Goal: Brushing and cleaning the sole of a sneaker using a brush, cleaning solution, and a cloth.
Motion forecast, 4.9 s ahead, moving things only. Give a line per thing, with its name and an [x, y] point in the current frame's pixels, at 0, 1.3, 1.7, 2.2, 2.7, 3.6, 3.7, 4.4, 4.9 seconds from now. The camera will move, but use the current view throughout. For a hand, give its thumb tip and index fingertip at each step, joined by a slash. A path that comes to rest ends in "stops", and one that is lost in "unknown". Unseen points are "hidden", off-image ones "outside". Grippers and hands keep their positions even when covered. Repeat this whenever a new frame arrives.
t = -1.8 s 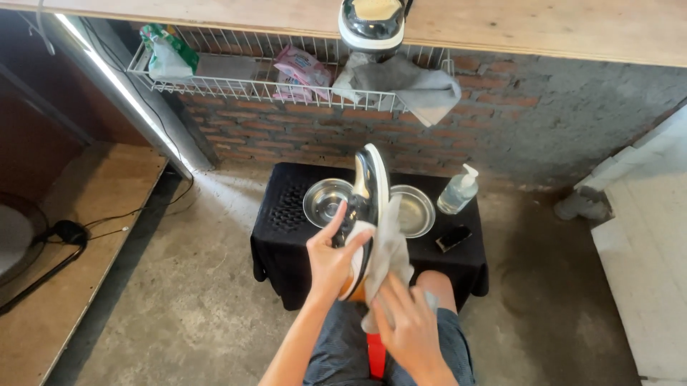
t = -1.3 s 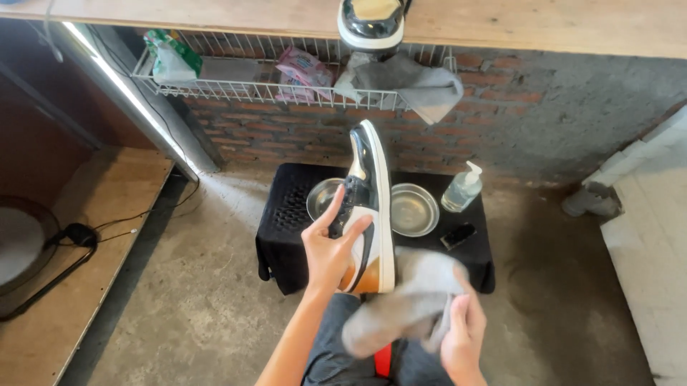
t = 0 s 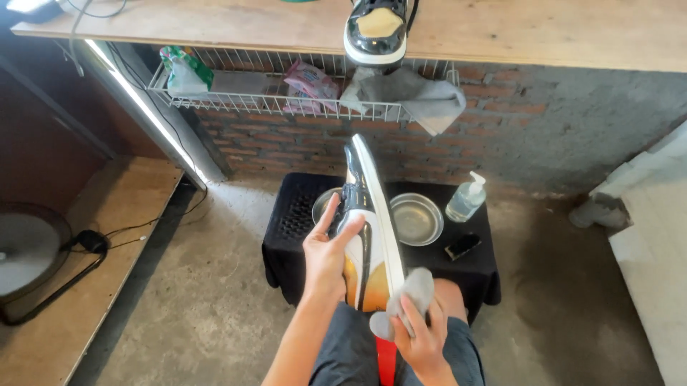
black, white and gold sneaker: [370, 225] [407, 268] [399, 274] [357, 236] [371, 242] [427, 234] [416, 235] [403, 243] [379, 275]
light grey cloth: [406, 303] [473, 267] [459, 302] [402, 339] [430, 360] [417, 348] stops
left hand: [363, 218]/[339, 193] [415, 316]/[415, 298] [395, 296]/[369, 259] [352, 242]/[319, 213] [373, 260]/[342, 223] [411, 336]/[386, 266] [406, 296]/[388, 267] [389, 323]/[351, 249] [368, 251]/[349, 216]
right hand: [393, 314]/[403, 296] [455, 188]/[422, 202] [423, 256]/[405, 262] [408, 363]/[390, 324] [416, 352]/[409, 365] [424, 228]/[446, 226] [413, 226]/[436, 226] [381, 246]/[434, 236] [358, 282]/[404, 250]

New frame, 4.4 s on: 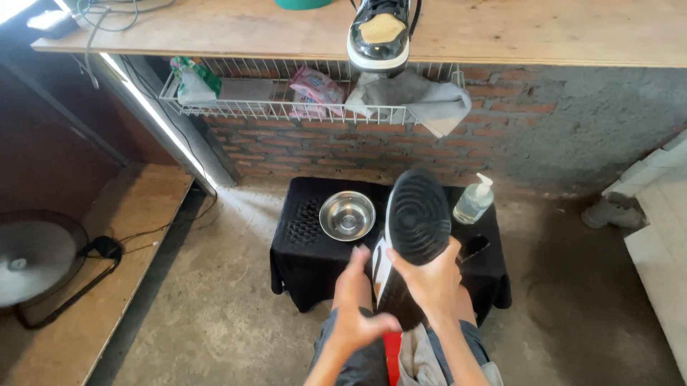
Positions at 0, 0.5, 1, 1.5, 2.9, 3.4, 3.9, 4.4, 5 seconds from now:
black, white and gold sneaker: [410, 249] [386, 281] [367, 274] [374, 282] [374, 280] [372, 278] [371, 279] [374, 279] [396, 282]
dark rectangular scrub brush: [472, 248] [472, 248] [472, 248] [463, 223] [423, 205] [420, 206] [431, 183] [428, 215] [419, 223]
left hand: [397, 328]/[358, 255] [375, 257]/[356, 222] [349, 242]/[334, 215] [356, 249]/[341, 221] [357, 251]/[341, 222] [355, 250]/[338, 221] [354, 248]/[337, 219] [358, 248]/[341, 219] [383, 253]/[369, 222]
right hand: [388, 252]/[441, 241] [366, 288]/[411, 255] [456, 263]/[500, 237] [451, 238]/[482, 212] [408, 216]/[436, 193] [408, 216]/[430, 193] [420, 196]/[450, 172] [415, 223]/[440, 203] [404, 255]/[427, 209]

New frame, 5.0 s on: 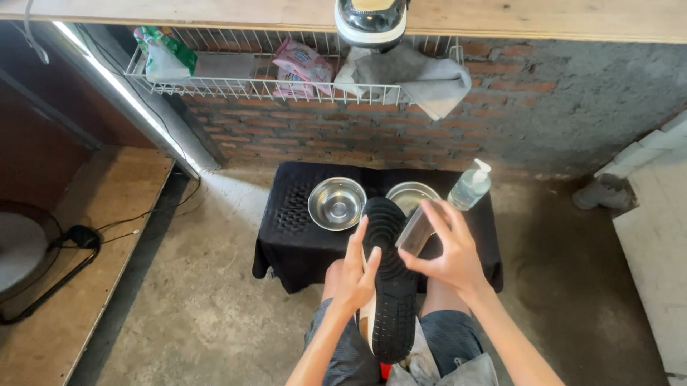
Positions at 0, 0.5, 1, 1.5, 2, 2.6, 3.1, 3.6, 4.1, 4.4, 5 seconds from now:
black, white and gold sneaker: [389, 281] [395, 276] [396, 278] [391, 282] [392, 285] [390, 290] [387, 296] [396, 307] stops
dark rectangular scrub brush: [416, 229] [404, 259] [415, 232] [398, 255] [419, 249] [422, 229] [396, 275] [409, 209] [399, 231] [397, 239] [391, 248]
left hand: [375, 251]/[360, 216] [377, 245]/[363, 216] [371, 246]/[358, 220] [369, 247]/[357, 220] [370, 248]/[358, 220] [371, 253]/[361, 222] [374, 253]/[371, 222] [386, 261]/[380, 225] [386, 268]/[380, 229] [385, 267]/[377, 226] [395, 275]/[381, 231]
right hand: [398, 252]/[423, 204] [384, 281]/[412, 233] [398, 246]/[430, 207] [386, 280]/[410, 224] [402, 275]/[428, 226] [411, 260]/[428, 198] [393, 307]/[380, 248] [402, 238]/[403, 175] [394, 263]/[385, 198] [391, 274]/[383, 206] [388, 281]/[377, 210]

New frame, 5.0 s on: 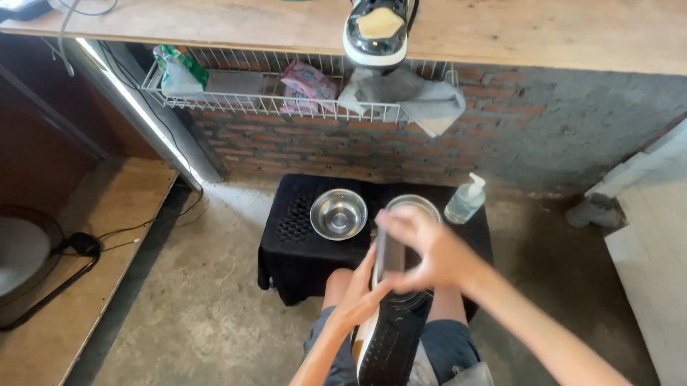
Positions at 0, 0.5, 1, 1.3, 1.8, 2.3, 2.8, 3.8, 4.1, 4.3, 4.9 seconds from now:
black, white and gold sneaker: [393, 311] [396, 295] [402, 304] [398, 303] [392, 296] [390, 297] [398, 293] [385, 281] [385, 275] [391, 278] [385, 274]
dark rectangular scrub brush: [391, 251] [406, 213] [404, 219] [410, 227] [419, 249] [427, 245] [430, 242] [415, 253] [409, 290] [422, 249] [414, 285]
left hand: [394, 277]/[381, 236] [388, 262]/[374, 224] [397, 269]/[387, 230] [390, 264]/[380, 227] [382, 257]/[373, 221] [382, 257]/[373, 220] [392, 251]/[381, 212] [372, 238]/[361, 203] [375, 236]/[363, 202] [380, 238]/[368, 204] [368, 236]/[354, 203]
right hand: [388, 282]/[378, 215] [396, 236]/[404, 175] [397, 239]/[393, 186] [403, 254]/[399, 191] [412, 280]/[412, 212] [418, 273]/[416, 213] [415, 275]/[420, 209] [396, 283]/[402, 218] [397, 315]/[387, 254] [405, 281]/[416, 213] [403, 310]/[398, 256]

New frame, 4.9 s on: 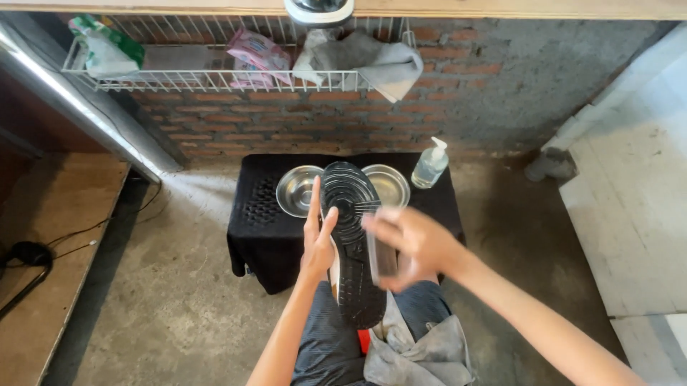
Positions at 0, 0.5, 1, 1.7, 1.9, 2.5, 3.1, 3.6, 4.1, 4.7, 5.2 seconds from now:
black, white and gold sneaker: [353, 246] [358, 249] [352, 241] [361, 254] [368, 263] [364, 266] [362, 266] [369, 268] stops
dark rectangular scrub brush: [382, 252] [387, 207] [373, 264] [385, 233] [402, 195] [393, 258] [385, 242] [387, 200] [365, 231] [370, 201] [385, 173]
left hand: [332, 209]/[315, 176] [337, 211]/[322, 178] [332, 203]/[314, 171] [352, 214]/[337, 178] [363, 225]/[350, 183] [357, 228]/[346, 189] [354, 225]/[344, 190] [360, 231]/[349, 192] [365, 239]/[352, 198] stops
right hand: [374, 278]/[363, 225] [373, 239]/[381, 173] [364, 297]/[350, 231] [373, 270]/[375, 195] [390, 228]/[398, 161] [402, 284]/[360, 225] [385, 273]/[368, 195] [374, 234]/[375, 168] [352, 270]/[344, 194] [352, 228]/[366, 160] [369, 188]/[389, 151]

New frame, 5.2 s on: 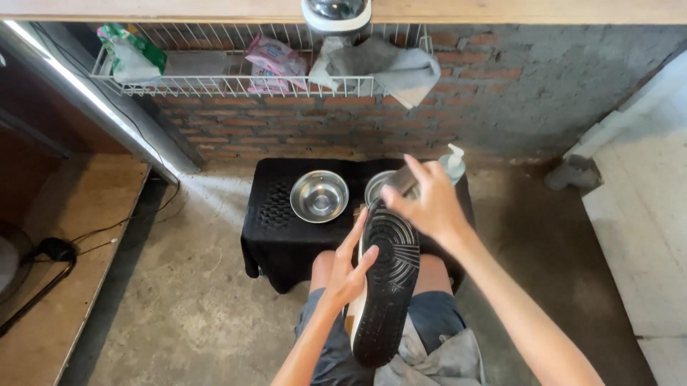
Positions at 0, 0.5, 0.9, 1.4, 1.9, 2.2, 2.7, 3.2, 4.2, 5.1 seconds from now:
black, white and gold sneaker: [384, 282] [387, 283] [385, 272] [374, 272] [378, 276] [378, 276] [383, 272] [372, 254] [366, 242] [352, 237]
dark rectangular scrub brush: [400, 181] [381, 202] [414, 186] [384, 258] [387, 241] [383, 262] [384, 203] [370, 277] [381, 247] [408, 266]
left hand: [377, 247]/[366, 210] [380, 253]/[368, 220] [377, 238]/[367, 201] [366, 227]/[362, 192] [363, 224]/[367, 198] [361, 223]/[369, 200] [361, 218]/[370, 199] [346, 208]/[350, 183] [339, 197]/[335, 175] [308, 193]/[308, 171]
right hand: [383, 197]/[404, 159] [364, 227]/[387, 172] [390, 198]/[429, 157] [371, 294]/[376, 227] [379, 277]/[378, 214] [378, 294]/[368, 233] [377, 240]/[375, 171] [370, 309]/[345, 249] [367, 289]/[377, 216] [405, 287]/[412, 234]

